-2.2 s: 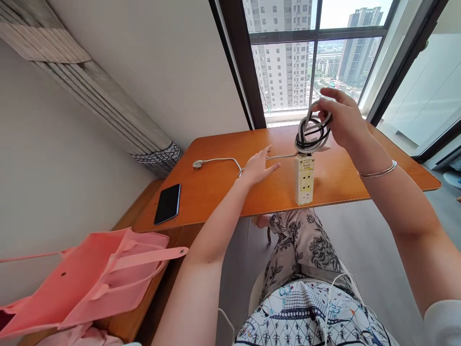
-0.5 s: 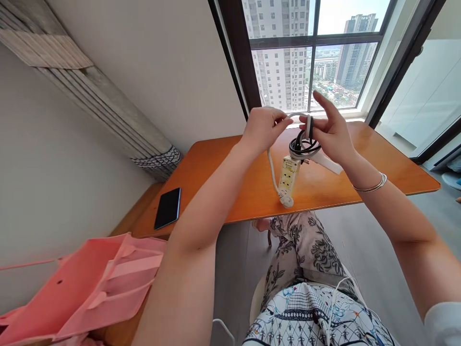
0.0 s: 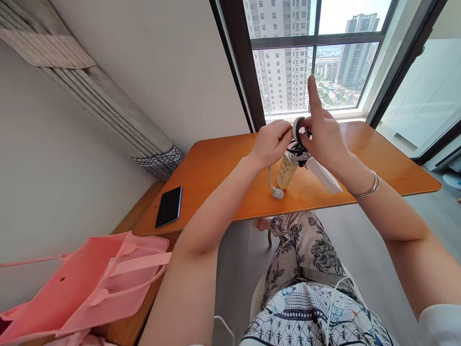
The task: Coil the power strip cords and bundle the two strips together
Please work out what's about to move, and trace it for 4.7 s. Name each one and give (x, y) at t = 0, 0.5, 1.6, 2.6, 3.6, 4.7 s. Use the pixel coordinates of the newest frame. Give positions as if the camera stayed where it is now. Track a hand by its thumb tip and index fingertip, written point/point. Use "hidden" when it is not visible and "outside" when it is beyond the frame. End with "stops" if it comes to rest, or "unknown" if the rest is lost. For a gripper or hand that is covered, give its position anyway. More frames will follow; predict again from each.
cream power strip with black cord: (287, 171) (284, 174) (275, 176) (261, 181) (269, 180) (222, 172)
white power strip with grey cord: (323, 175) (320, 182) (306, 187) (285, 179) (272, 176) (212, 168)
left hand: (294, 128)/(290, 140) (300, 128)/(294, 131) (280, 123)/(276, 130) (270, 178)/(263, 171) (276, 190)/(269, 162) (231, 182)/(227, 167)
right hand: (294, 135)/(298, 87) (294, 136)/(295, 94) (321, 141)/(318, 128) (277, 178)/(291, 164) (265, 168)/(257, 172) (274, 168)/(273, 167)

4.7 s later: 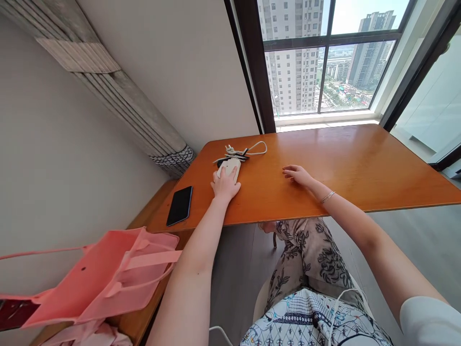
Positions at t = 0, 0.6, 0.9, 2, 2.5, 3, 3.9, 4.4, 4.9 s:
cream power strip with black cord: (231, 173) (222, 175) (218, 180) stops
white power strip with grey cord: (222, 169) (211, 170) stops
left hand: (240, 182)/(236, 167) (230, 184)/(225, 173) (245, 180)/(238, 169) (277, 175)/(280, 171) (276, 175)/(279, 168) (276, 175)/(279, 168) (276, 175)/(280, 171) stops
right hand: (283, 171)/(281, 170) (298, 174)/(296, 172) (298, 174)/(296, 172) (300, 181)/(300, 175) stops

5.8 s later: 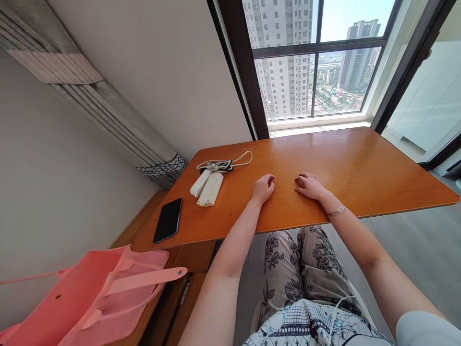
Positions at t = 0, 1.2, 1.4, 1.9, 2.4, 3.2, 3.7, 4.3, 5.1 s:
cream power strip with black cord: (210, 189) (210, 189) (210, 189) (204, 191) (202, 192) (246, 189) (256, 192) (256, 194) (267, 191)
white power strip with grey cord: (200, 183) (200, 183) (200, 183) (197, 184) (198, 184) (245, 177) (259, 177) (263, 176) (271, 175)
left hand: (271, 183)/(275, 179) (262, 176)/(263, 168) (242, 170)/(234, 154) (223, 176)/(220, 168) (222, 175)/(220, 170) (260, 166)/(260, 171) (282, 174)/(278, 177) (283, 181)/(288, 179) (265, 167)/(268, 168)
right hand: (295, 188)/(295, 181) (295, 188)/(294, 180) (294, 188)/(294, 180) (295, 187)/(294, 180) (295, 188)/(294, 180) (295, 183)/(293, 178) (294, 173)/(290, 176) (294, 172)/(294, 171) (295, 177)/(297, 169)

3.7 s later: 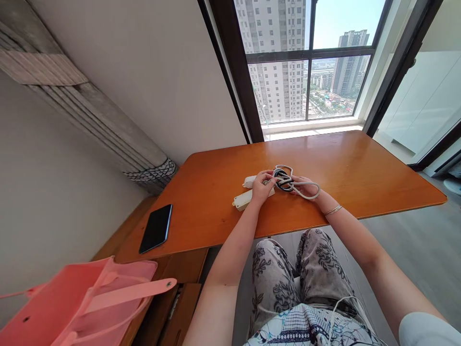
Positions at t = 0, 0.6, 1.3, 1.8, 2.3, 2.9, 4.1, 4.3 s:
cream power strip with black cord: (249, 197) (250, 199) (261, 195) (256, 197) (252, 196) stops
white power strip with grey cord: (252, 182) (257, 181) (264, 179) (261, 181) (255, 179) stops
left hand: (276, 178)/(273, 181) (277, 185)/(282, 183) (259, 171)/(262, 172) (298, 203)/(295, 179) (278, 170)/(279, 169) (288, 184)/(286, 177) (289, 185)/(284, 182) (288, 184)/(283, 184)
right hand: (289, 176)/(285, 179) (288, 175)/(288, 175) (289, 181)/(291, 173) (289, 177)/(293, 173) unknown

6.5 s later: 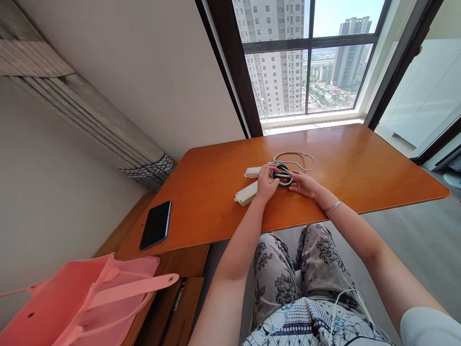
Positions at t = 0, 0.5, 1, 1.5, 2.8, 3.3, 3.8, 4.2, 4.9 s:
white power strip with grey cord: (256, 172) (257, 172) (258, 171) (258, 172) (257, 171) (258, 170) (258, 169) (258, 170) (267, 173)
left hand: (276, 179)/(278, 172) (277, 182)/(274, 168) (281, 183)/(276, 167) (284, 184)/(278, 168) (287, 179)/(274, 170) (281, 181)/(272, 174) (274, 181)/(270, 174) (271, 178)/(268, 174) (284, 185)/(287, 183)
right hand: (286, 175)/(286, 173) (285, 178)/(289, 171) (284, 182)/(285, 172) (286, 180)/(286, 172) (285, 177)/(286, 167) (281, 181)/(284, 170) (278, 187)/(281, 170) (279, 193)/(278, 186) (296, 164)/(298, 167)

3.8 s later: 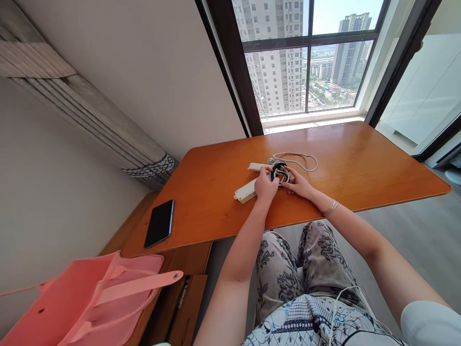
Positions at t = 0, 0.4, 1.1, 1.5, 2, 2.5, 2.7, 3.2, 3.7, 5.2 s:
cream power strip with black cord: (249, 190) (246, 190) (251, 188) (247, 189) (241, 192) (227, 188) (223, 188) (230, 187) (230, 187) (226, 189)
white power strip with grey cord: (259, 167) (259, 168) (268, 171) (281, 169) (284, 170) (292, 172) (290, 175) (292, 183) (281, 178) (275, 181)
left hand: (274, 179)/(270, 172) (271, 176)/(269, 173) (284, 183)/(288, 181) (280, 183)/(283, 175) (275, 181)/(276, 177) (250, 167)/(255, 166) (245, 169)/(251, 169) (297, 186)/(298, 174) (284, 183)/(284, 174) (257, 154)/(236, 133)
right hand: (279, 185)/(281, 168) (280, 191)/(278, 184) (296, 162)/(298, 165) (314, 155)/(317, 157) (311, 158)/(312, 156) (322, 153)/(320, 156) (319, 154)/(319, 161) (317, 154)/(318, 157) (315, 156)/(318, 156) (320, 155)/(328, 156)

